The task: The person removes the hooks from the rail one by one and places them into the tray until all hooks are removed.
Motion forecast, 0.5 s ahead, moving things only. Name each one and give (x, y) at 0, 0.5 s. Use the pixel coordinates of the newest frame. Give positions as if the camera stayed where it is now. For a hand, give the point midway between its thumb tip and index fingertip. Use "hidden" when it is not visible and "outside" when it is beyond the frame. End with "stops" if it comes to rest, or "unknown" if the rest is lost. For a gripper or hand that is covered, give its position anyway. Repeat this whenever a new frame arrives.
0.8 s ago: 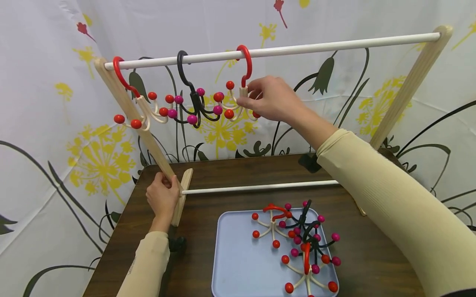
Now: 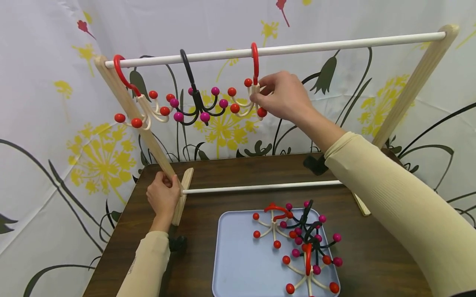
red and cream multi-prong hook: (254, 91) (265, 81)
right hand: (244, 93) (252, 88)

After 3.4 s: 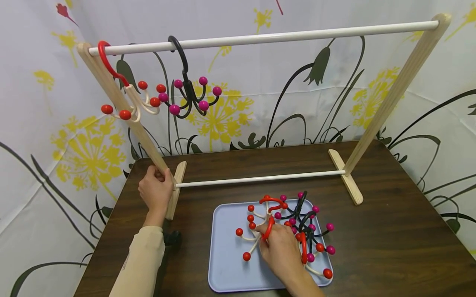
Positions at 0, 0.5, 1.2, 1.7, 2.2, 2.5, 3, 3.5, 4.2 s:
black hook with magenta balls: (188, 88) (188, 88) (188, 88) (188, 88) (188, 88) (188, 88) (188, 88) (190, 86) (201, 81)
right hand: (247, 233) (248, 231) (250, 239) (258, 241) (252, 177) (230, 123) (185, 82) (179, 89) (187, 81)

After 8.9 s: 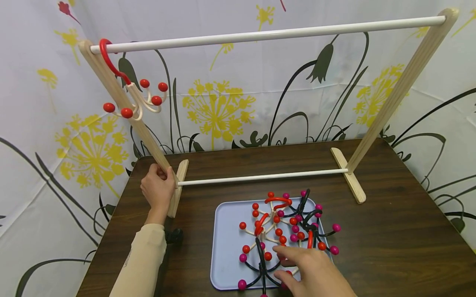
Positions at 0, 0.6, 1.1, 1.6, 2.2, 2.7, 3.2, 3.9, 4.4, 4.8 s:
red and cream multi-prong hook: (132, 88) (132, 88) (132, 88) (134, 89) (142, 88) (170, 88) (193, 88) (203, 73) (213, 98) (217, 171)
right hand: (262, 263) (244, 213) (175, 151) (134, 120) (149, 112) (168, 112) (181, 91) (188, 74) (198, 105) (204, 175)

